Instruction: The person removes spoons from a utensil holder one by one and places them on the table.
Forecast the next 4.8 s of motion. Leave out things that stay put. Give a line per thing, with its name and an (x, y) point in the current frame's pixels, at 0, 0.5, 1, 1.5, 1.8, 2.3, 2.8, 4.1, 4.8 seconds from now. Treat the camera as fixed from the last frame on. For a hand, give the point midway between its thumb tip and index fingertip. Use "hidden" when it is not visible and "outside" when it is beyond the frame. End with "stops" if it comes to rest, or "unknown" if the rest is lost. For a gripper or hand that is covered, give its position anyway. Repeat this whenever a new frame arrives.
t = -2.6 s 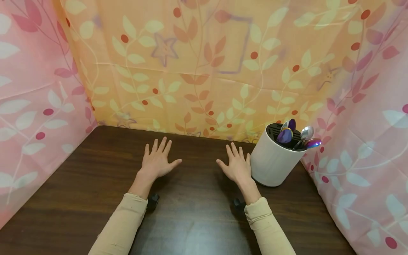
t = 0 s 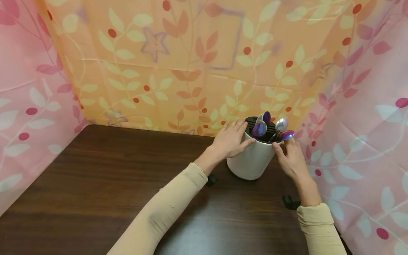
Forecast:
white utensil holder: (251, 152) (227, 149) (198, 149) (188, 150) stops
slim iridescent spoon: (286, 136) (257, 131) (224, 130) (213, 131) (213, 130) (213, 130) (210, 128) (237, 116) (235, 155)
pink-handled spoon: (280, 127) (252, 121) (219, 120) (209, 120) stops
dark purple spoon: (266, 118) (237, 114) (204, 113) (194, 113) stops
silver spoon with dark patterned handle: (260, 118) (231, 115) (197, 113) (186, 113) stops
left hand: (251, 131) (222, 129) (189, 128) (179, 128) (179, 128) unknown
right hand: (276, 138) (248, 132) (217, 131) (210, 131) (216, 131) (215, 127) (212, 123) (264, 104) (255, 135)

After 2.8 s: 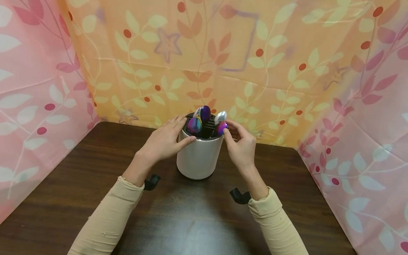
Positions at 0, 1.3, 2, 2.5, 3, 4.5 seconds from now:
slim iridescent spoon: (221, 130) (252, 119) (246, 158) (230, 174) (224, 179) (218, 185)
right hand: (224, 125) (280, 107) (267, 138) (243, 147) (232, 150) (224, 161)

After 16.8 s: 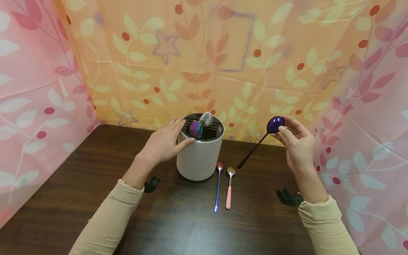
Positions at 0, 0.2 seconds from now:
dark purple spoon: (260, 142) (256, 156)
right hand: (280, 121) (272, 133)

